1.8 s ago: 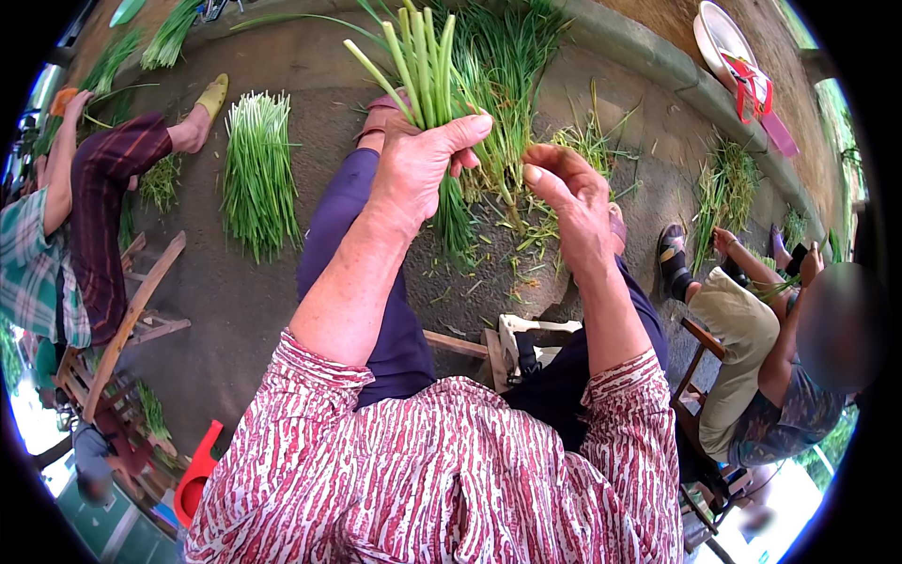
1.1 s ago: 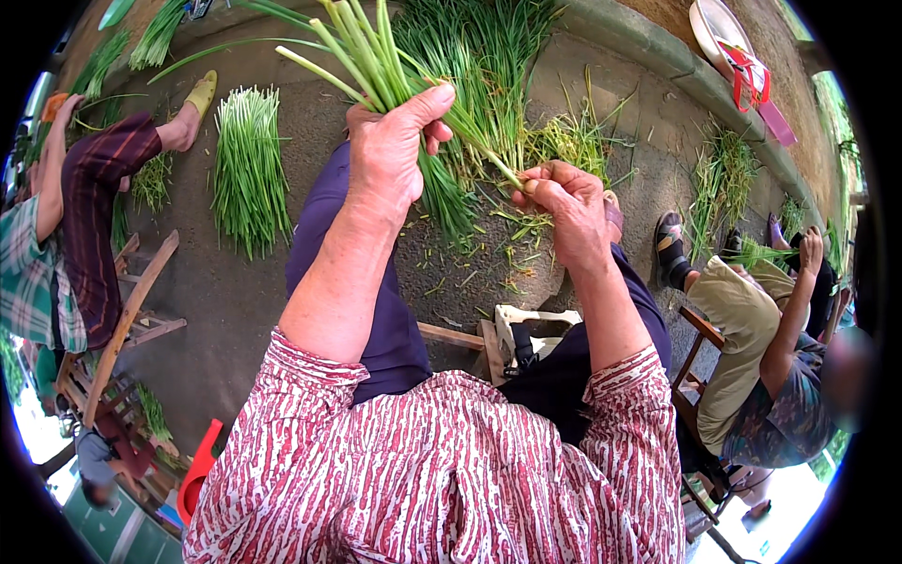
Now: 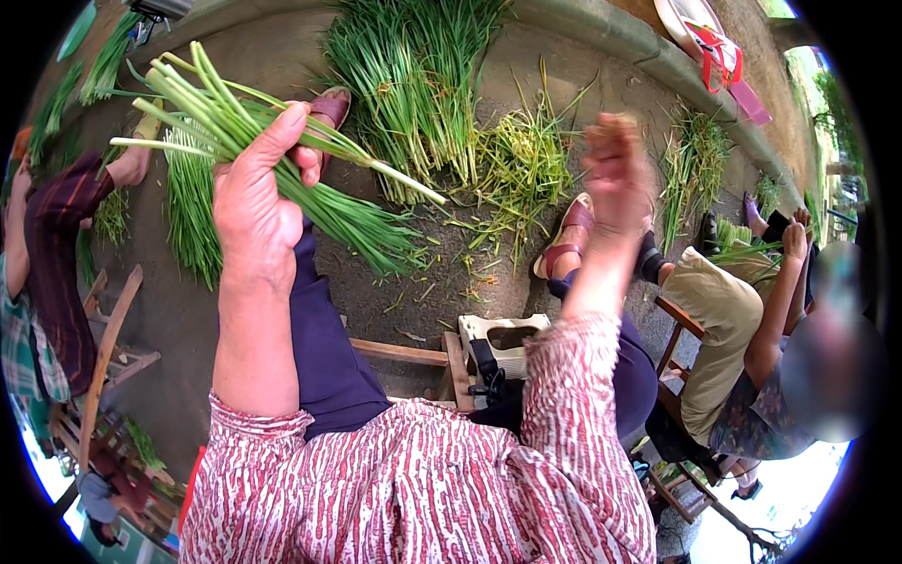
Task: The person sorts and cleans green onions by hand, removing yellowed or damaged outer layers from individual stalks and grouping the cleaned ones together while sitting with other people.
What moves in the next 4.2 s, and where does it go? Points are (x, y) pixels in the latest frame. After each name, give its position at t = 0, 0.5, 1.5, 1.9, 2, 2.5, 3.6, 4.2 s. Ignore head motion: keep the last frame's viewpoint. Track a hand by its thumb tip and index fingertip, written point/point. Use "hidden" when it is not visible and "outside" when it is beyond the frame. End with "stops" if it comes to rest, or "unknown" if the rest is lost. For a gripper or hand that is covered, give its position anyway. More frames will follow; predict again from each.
bunch of green onions: (282, 172) (297, 165) (352, 156) (361, 162) (364, 158) (384, 171) (356, 155) (371, 157)
single green onion stalk: (324, 138) (355, 142) (404, 160) (409, 179) (413, 180) (435, 173) (410, 168) (429, 184)
left hand: (298, 108)/(296, 111) (329, 109)/(321, 110) (407, 135)/(391, 129) (416, 146)/(401, 138) (420, 150)/(405, 140) (445, 190)/(442, 168) (406, 147)/(410, 127) (425, 166)/(431, 152)
right hand: (626, 137)/(606, 122) (545, 169)/(539, 150) (440, 196)/(463, 203) (452, 199)/(472, 207) (459, 195)/(468, 206) (529, 162)/(516, 175) (504, 166)/(502, 152) (454, 203)/(463, 214)

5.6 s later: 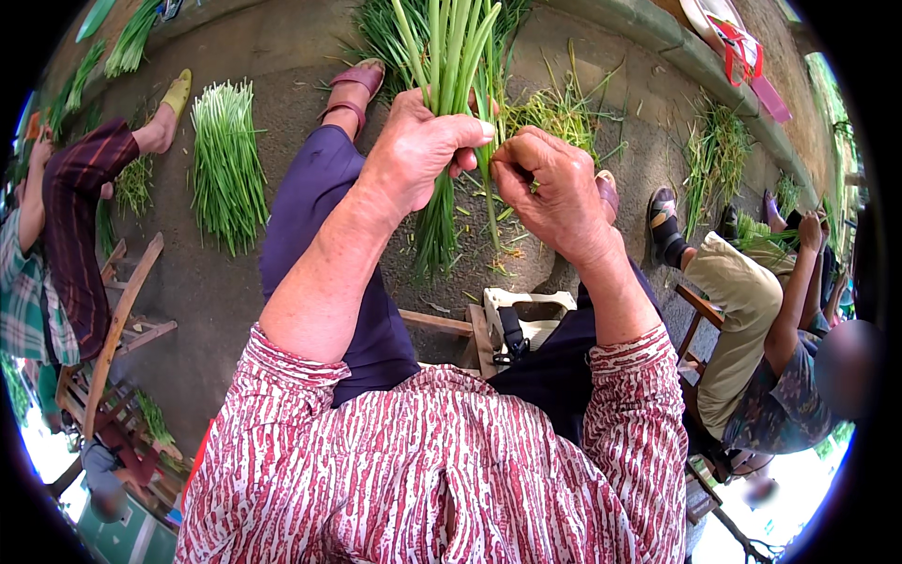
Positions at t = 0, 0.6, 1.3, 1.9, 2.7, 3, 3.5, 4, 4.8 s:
bunch of green onions: (444, 120) (447, 120) (439, 114) (424, 113) (425, 182) (426, 195) (419, 202) (406, 194) (408, 123)
single green onion stalk: (486, 134) (492, 152) (481, 138) (473, 142) (469, 157) (478, 170) (479, 176) (462, 160) (463, 130)
left hand: (491, 127)/(494, 113) (495, 133)/(498, 126) (482, 126)/(486, 108) (468, 133)/(464, 92) (462, 115)/(459, 92) (465, 112)/(459, 99) (462, 109)/(461, 104) (447, 99)/(448, 94) (447, 104)/(447, 87)
right hand: (501, 167)/(510, 165) (562, 124)/(563, 131) (621, 128)/(609, 112) (529, 194)/(528, 176) (517, 222)/(514, 218) (486, 272)/(487, 270) (453, 329)/(452, 327) (460, 275)/(440, 263) (494, 215)/(514, 141)

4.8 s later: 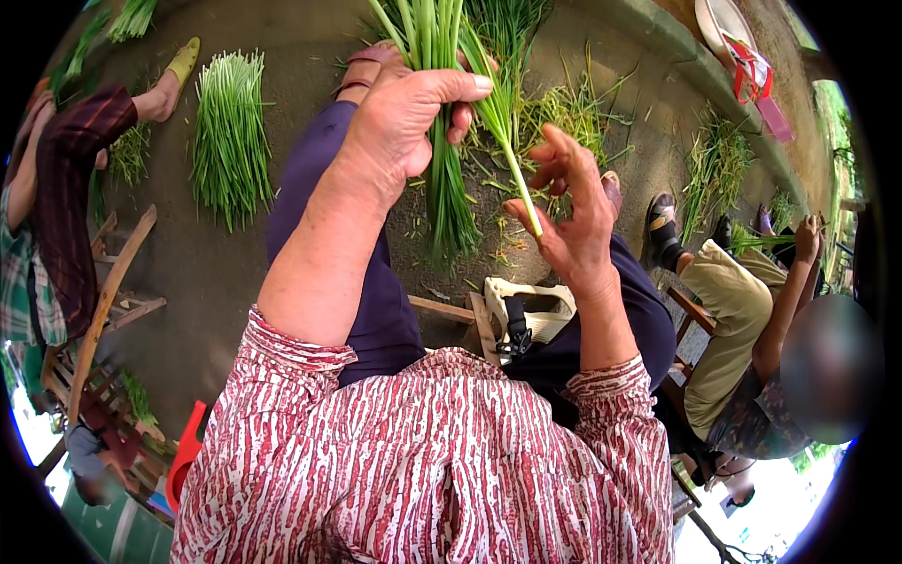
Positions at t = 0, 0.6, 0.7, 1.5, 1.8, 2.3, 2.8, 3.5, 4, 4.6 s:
bunch of green onions: (438, 99) (448, 94) (459, 98) (490, 114) (434, 96) (423, 87) (431, 76) (417, 84) (405, 111) (451, 114)
single green onion stalk: (495, 113) (603, 160) (581, 169) (535, 156) (491, 117) (476, 86) (476, 82) (464, 92) (441, 82) (501, 104)
peeled onion leaf: hidden hidden hidden hidden hidden (500, 126) (534, 93) (642, 131) hidden hidden
left hand: (483, 84)/(482, 67) (499, 94)/(503, 93) (511, 102)/(514, 103) (546, 132)/(535, 125) (478, 51)/(469, 55) (465, 52)/(454, 51) (482, 70)/(473, 62) (454, 54)/(453, 51) (383, 16)/(395, 29) (480, 62)/(481, 65)
right hand: (515, 203)/(545, 130) (672, 123)/(647, 130) (650, 118)/(623, 134) (578, 93)/(553, 105) (566, 110)/(544, 109) (525, 155)/(523, 154) (583, 132)/(578, 135) (677, 119)/(697, 115) (640, 125)/(645, 111) (515, 128)/(501, 114)

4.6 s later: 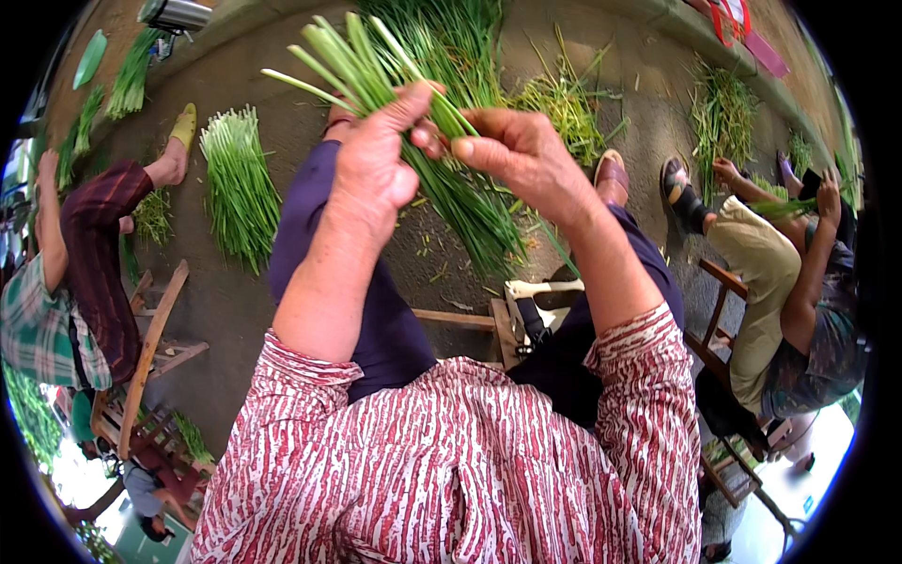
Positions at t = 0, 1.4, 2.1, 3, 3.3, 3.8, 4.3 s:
bunch of green onions: (409, 141) (332, 136) (332, 137) (337, 139) stops
single green onion stalk: (451, 120) (337, 70) (352, 66) (361, 67) (373, 80) (376, 83) (365, 70)
left hand: (420, 86)/(427, 87) (206, 99)/(222, 89) (197, 104)/(213, 94) (208, 102)/(226, 90) (228, 93)/(248, 83) (236, 89)/(255, 83) (217, 95)/(233, 88)
right hand: (464, 141)/(456, 128) (611, 92)/(546, 125) (624, 104)/(566, 137) (616, 100)/(625, 62) (600, 96)/(598, 70) (651, 94)/(643, 99) (650, 112)/(642, 98)

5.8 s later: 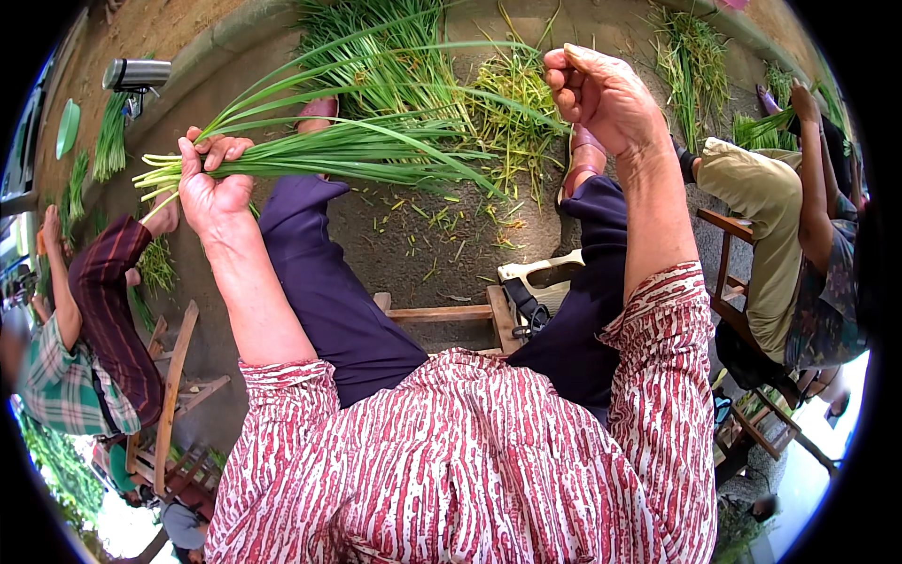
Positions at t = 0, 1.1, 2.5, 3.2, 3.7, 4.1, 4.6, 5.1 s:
bunch of green onions: (293, 155) (281, 153) (286, 167) (292, 157) (293, 157) (292, 157) (257, 161) (302, 138)
single green onion stalk: (303, 82) (280, 78) (271, 80) (283, 80) (277, 85) (276, 86) (259, 121) (326, 116)
left hand: (176, 141)/(190, 131) (171, 148)/(186, 138) (161, 171)/(171, 160) (165, 167)/(175, 156) (164, 165)/(176, 156) (164, 161)/(175, 153) (176, 149)/(194, 143) (297, 100)/(319, 97)
right hand: (571, 47)/(552, 61) (444, 172)/(437, 153) (610, 66)/(609, 63) (563, 84)/(537, 107) (573, 97)/(544, 121) (555, 120)/(540, 132) (583, 81)/(586, 85) (411, 151)/(418, 108)

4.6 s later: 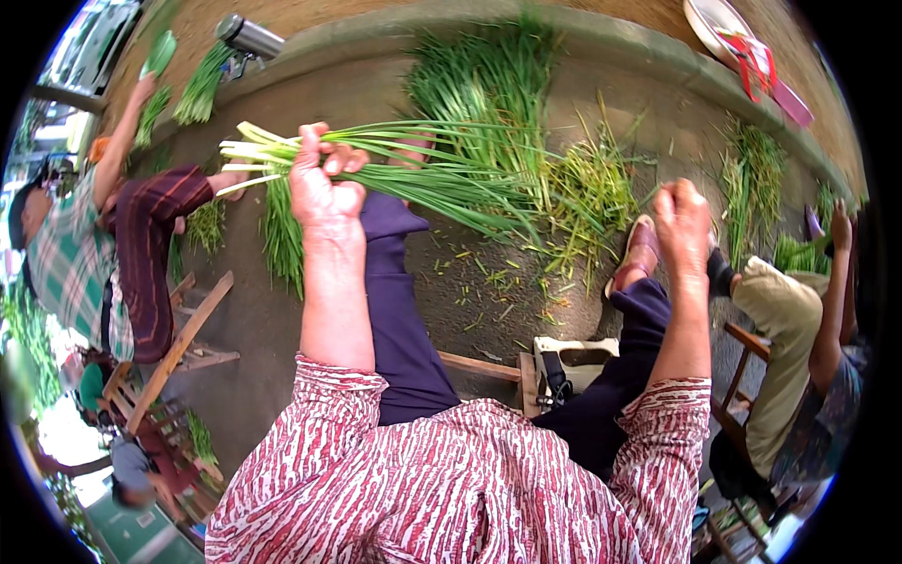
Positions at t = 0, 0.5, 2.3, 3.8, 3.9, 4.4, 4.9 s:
bunch of green onions: (374, 172) (434, 171) (423, 181) (392, 195) (389, 192) (383, 178) (394, 185)
single green onion stalk: (388, 137) (462, 161) hidden hidden hidden hidden hidden
left hand: (301, 127)/(318, 129) (443, 136)/(459, 140) (451, 144)/(446, 151) (391, 143)/(396, 138) (393, 142)/(397, 137) (406, 152)/(410, 149) (409, 147)/(411, 147)
right hand: (663, 192)/(664, 196) (522, 216)/(533, 181) (571, 195)/(563, 201) (553, 212)/(554, 214) (541, 202)/(543, 203) (522, 191)/(524, 191) (612, 157)/(611, 164)

